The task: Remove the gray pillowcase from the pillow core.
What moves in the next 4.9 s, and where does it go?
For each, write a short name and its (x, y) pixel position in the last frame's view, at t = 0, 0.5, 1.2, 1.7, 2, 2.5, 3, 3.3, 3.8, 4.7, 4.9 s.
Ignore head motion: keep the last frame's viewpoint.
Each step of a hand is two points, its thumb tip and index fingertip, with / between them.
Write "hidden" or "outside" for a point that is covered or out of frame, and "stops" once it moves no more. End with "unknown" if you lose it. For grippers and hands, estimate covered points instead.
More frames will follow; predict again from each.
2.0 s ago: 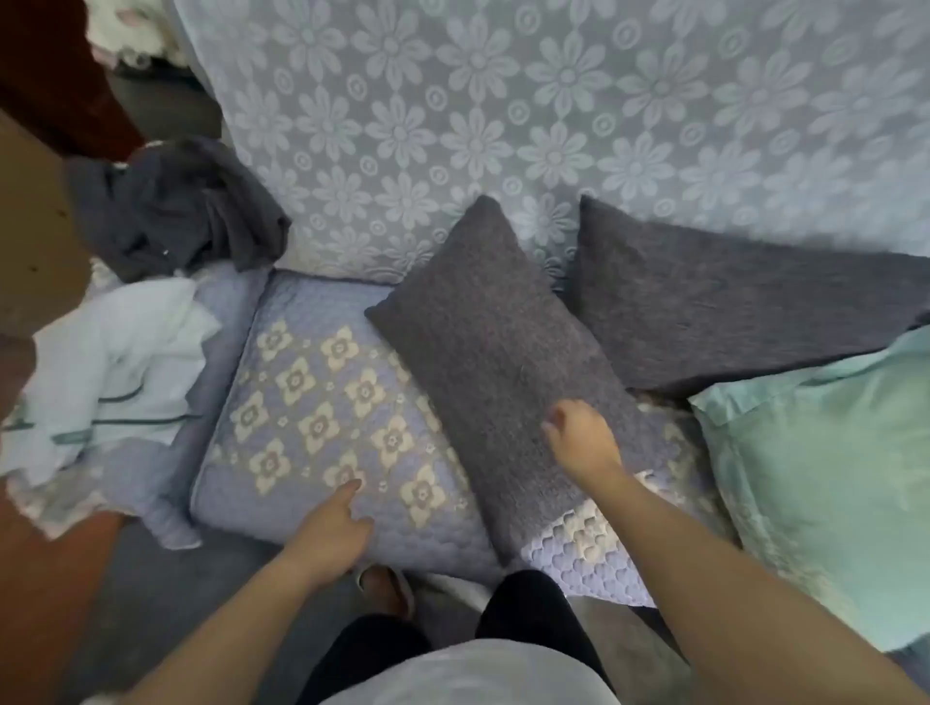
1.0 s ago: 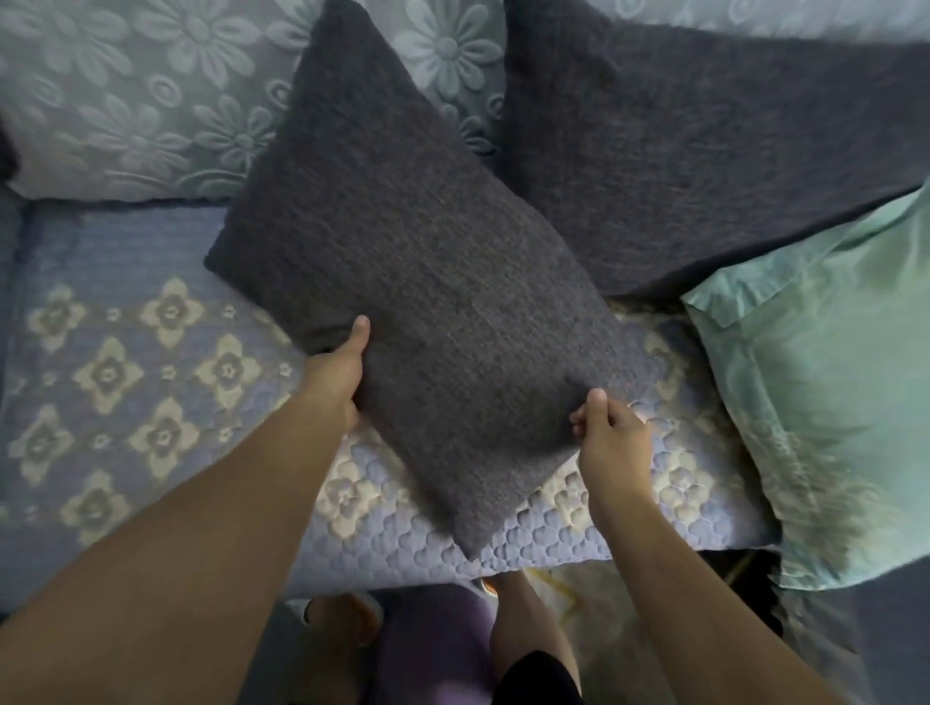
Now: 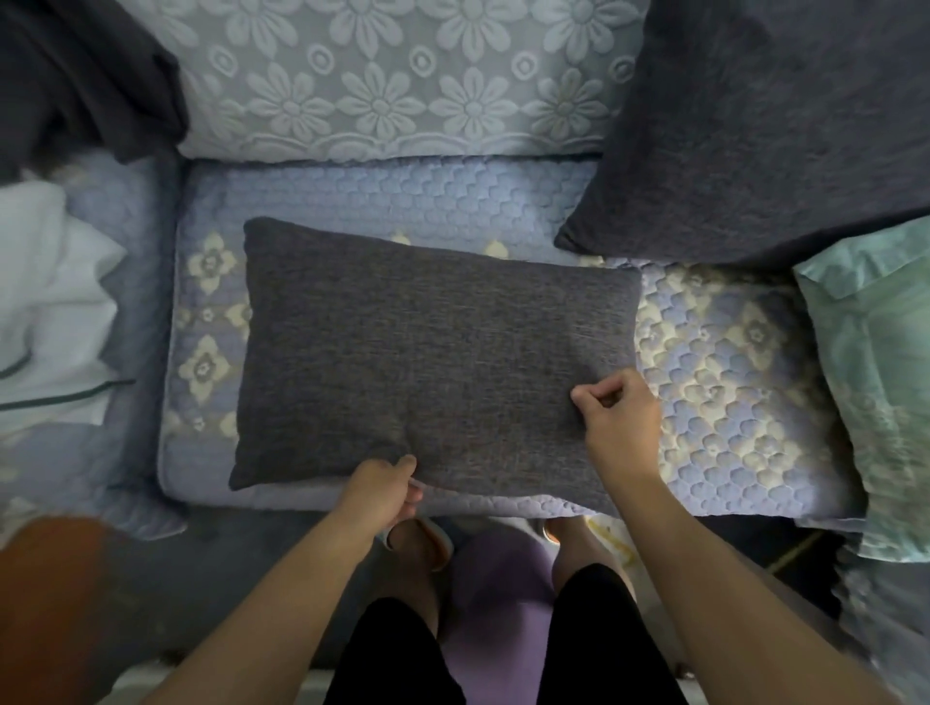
gray pillowcase: (436, 371) (438, 368) (443, 367) (479, 352) (452, 328) (439, 336) (451, 367) (463, 340) (480, 418) stops
left hand: (410, 454)/(414, 483) (432, 466)/(432, 478) (321, 423)/(342, 425) (343, 210)/(348, 200) (406, 390)/(387, 342) (382, 238)/(366, 220) (305, 278)/(273, 289) (220, 332)/(196, 314) (640, 408)/(658, 351) (798, 372)/(776, 367) (794, 370)/(767, 369)
right hand: (582, 387)/(594, 394) (660, 441)/(656, 468) (616, 386)/(619, 401) (710, 315)/(710, 292) (610, 340)/(626, 346) (596, 257)/(641, 286) (610, 308)/(629, 314) (705, 350)/(753, 323) (672, 417)/(715, 381) (776, 363)/(795, 352) (782, 373)/(790, 381)

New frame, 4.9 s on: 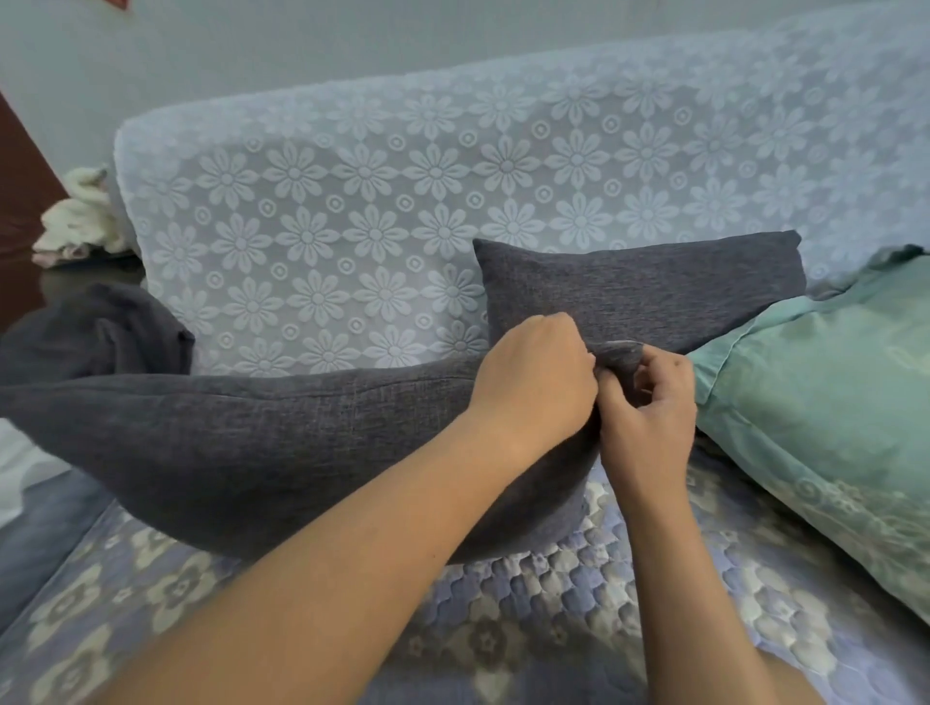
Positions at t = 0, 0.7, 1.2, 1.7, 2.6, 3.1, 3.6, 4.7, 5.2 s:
gray pillowcase: (327, 451) (402, 490) (346, 514) (318, 496) (357, 471) (304, 443) (355, 638) outside outside
white pillow core: hidden hidden hidden hidden (345, 390) (335, 419) (325, 449) (351, 522) (367, 524)
left hand: (584, 343)/(571, 355) (411, 391)/(406, 409) (297, 394)/(292, 420) (34, 433)/(24, 463) (244, 533)/(216, 421) (149, 403)/(177, 366) (317, 565)/(303, 560) outside/(365, 556) (309, 629)/(361, 577)
right hand: (598, 370)/(603, 368) (663, 337)/(646, 381) (339, 424)/(358, 424) (345, 389)/(365, 395) (506, 439)/(537, 366) (478, 302)/(506, 303) (480, 506)/(471, 451) (531, 504)/(565, 543) (592, 531)/(578, 487)

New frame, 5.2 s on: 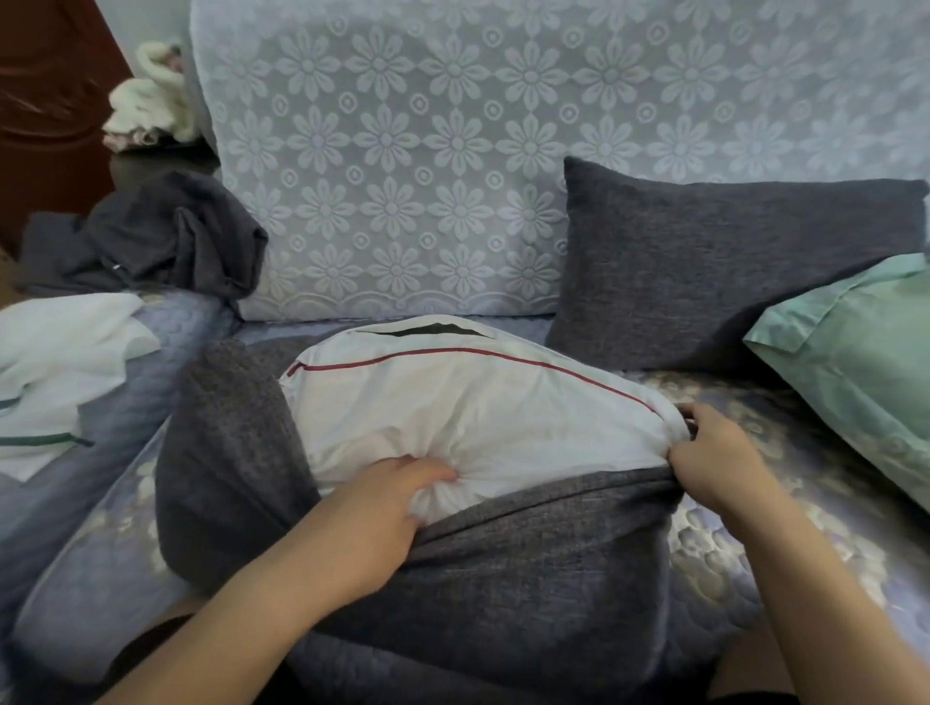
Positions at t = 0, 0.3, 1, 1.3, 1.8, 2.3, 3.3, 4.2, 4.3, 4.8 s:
gray pillowcase: (465, 581) (464, 575) (375, 257) (393, 377) (405, 379) (407, 370) (387, 377) (414, 362) (418, 354) (472, 417)
white pillow core: (465, 422) (464, 418) (386, 353) (383, 470) (377, 461) (384, 464) (377, 505) (363, 511) (353, 506) (310, 482)
left hand: (417, 501)/(465, 465) (417, 513)/(445, 390) (296, 347)/(296, 333) (487, 553)/(472, 550) (504, 477)/(515, 475) (499, 459)/(514, 450) (513, 571)/(489, 512) (279, 589)/(348, 539) (260, 584)/(326, 540) (371, 470)/(338, 410)
right hand: (683, 453)/(666, 414) (697, 444)/(669, 424) (616, 383)/(599, 323) (539, 504)/(527, 450) (534, 497)/(526, 454) (516, 478)/(505, 450) (523, 484)/(550, 433) (558, 433)/(556, 427) (554, 435)/(533, 427) (473, 490)/(484, 506)

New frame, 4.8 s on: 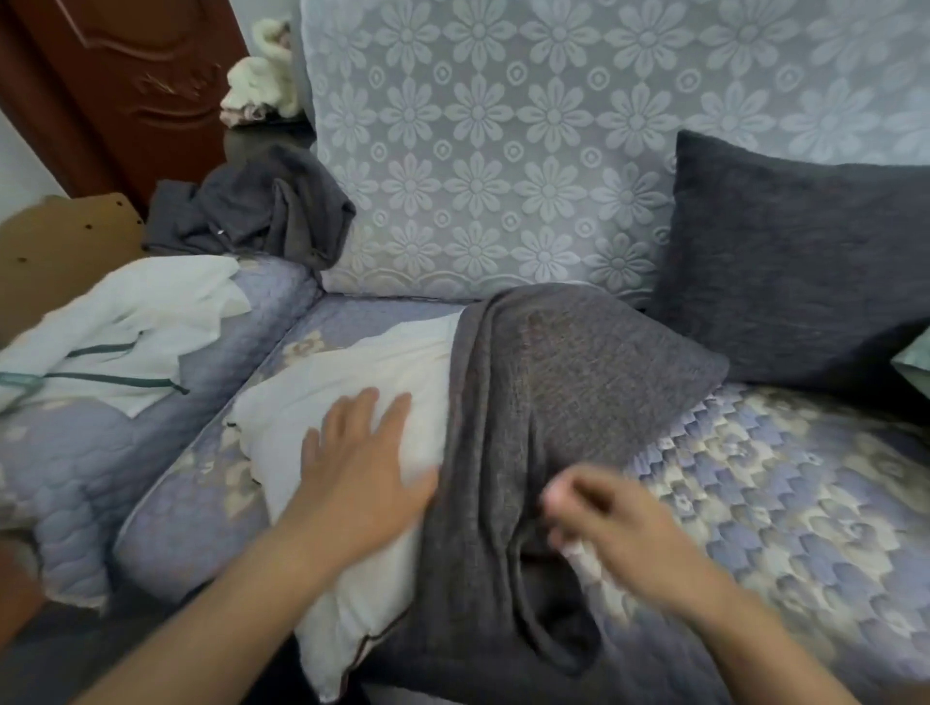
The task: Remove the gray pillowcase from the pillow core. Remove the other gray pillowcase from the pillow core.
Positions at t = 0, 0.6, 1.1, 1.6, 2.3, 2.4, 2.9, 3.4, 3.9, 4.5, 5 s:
gray pillowcase: (545, 414) (522, 412) (585, 414) (586, 418) (653, 526) (652, 519) (710, 570) (705, 625) (636, 534) (634, 543) outside
white pillow core: (371, 458) (319, 441) (369, 430) (378, 409) (386, 451) (377, 455) (386, 442) (400, 447) (427, 229) (430, 303) (430, 303)
left hand: (432, 455)/(405, 388) (408, 470)/(409, 434) (560, 579)/(594, 551) (367, 445)/(368, 439) (436, 459)/(429, 435) (416, 487)/(411, 480) (424, 458)/(418, 457) (350, 513)/(342, 430) (401, 283)/(407, 258) (481, 409)/(476, 361) outside
right hand: (539, 494)/(550, 513) (688, 377)/(680, 386) (486, 466)/(558, 427) (580, 512)/(583, 486) (574, 372)/(632, 335) (555, 380)/(595, 371) (749, 466)/(714, 432) (635, 601)/(620, 498) (641, 518)/(637, 504) (640, 511)/(627, 479) outside

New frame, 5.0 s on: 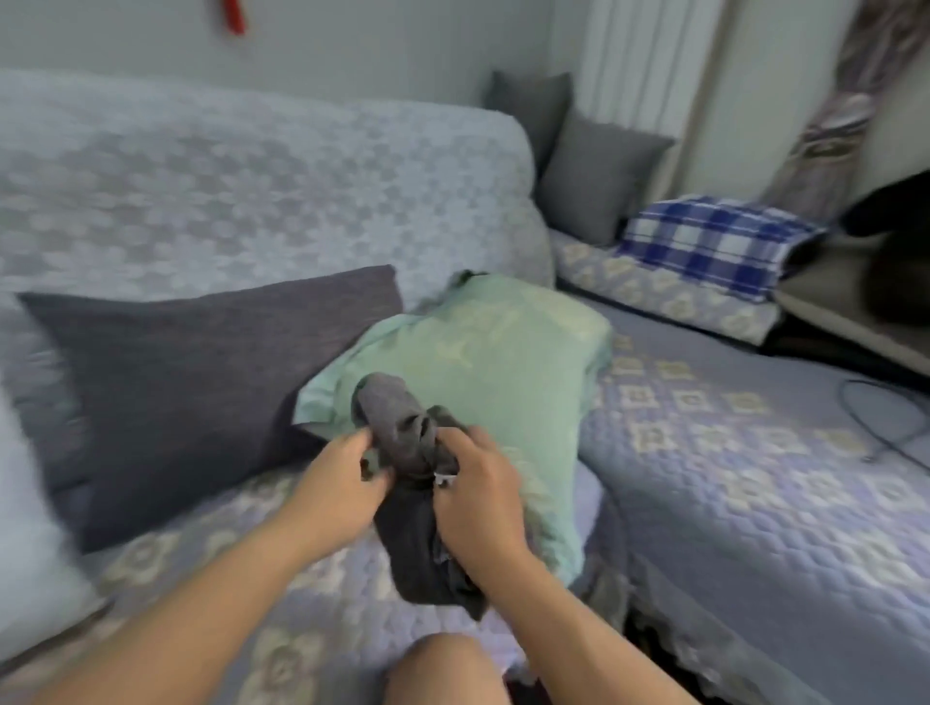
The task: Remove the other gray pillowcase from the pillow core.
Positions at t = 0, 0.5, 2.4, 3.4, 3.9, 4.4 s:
gray pillowcase: (414, 494) (749, 404) hidden hidden hidden hidden
gray pillowcase: (196, 385) (196, 385) outside outside outside outside
left hand: (393, 467)/(401, 434) (453, 458)/(448, 406) outside outside outside outside
right hand: (452, 482)/(426, 436) (671, 423)/(652, 400) outside (205, 487)/(238, 470) (157, 526)/(213, 512) (154, 447)/(203, 419)

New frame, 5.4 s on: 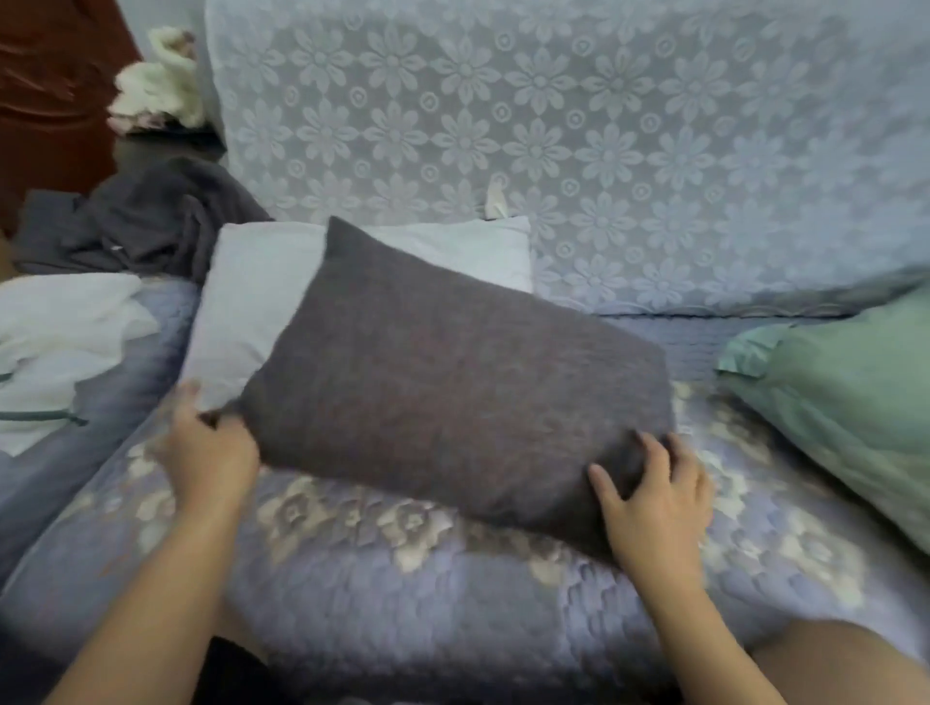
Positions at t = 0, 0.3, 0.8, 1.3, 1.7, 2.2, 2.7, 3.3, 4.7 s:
gray pillowcase: (465, 392) (456, 404) (473, 395) (487, 398) (488, 399) (496, 387) (495, 383) (515, 503) (552, 413)
white pillow core: hidden hidden hidden hidden hidden hidden (765, 512) hidden (559, 285)
left hand: (245, 405)/(229, 386) (526, 542)/(525, 473) (525, 470)/(529, 398) (686, 498)/(646, 501) (676, 464)/(681, 496) (586, 471)/(592, 509) (542, 454)/(550, 475) (510, 348)/(514, 378) (531, 322)/(509, 328)
right hand: (591, 471)/(636, 447) (625, 546)/(654, 482) (690, 509)/(691, 549) (689, 402)/(651, 453) (704, 422)/(674, 461) (792, 408)/(824, 455) (568, 485)/(584, 411) (569, 368)/(582, 398) (617, 315)/(618, 317)

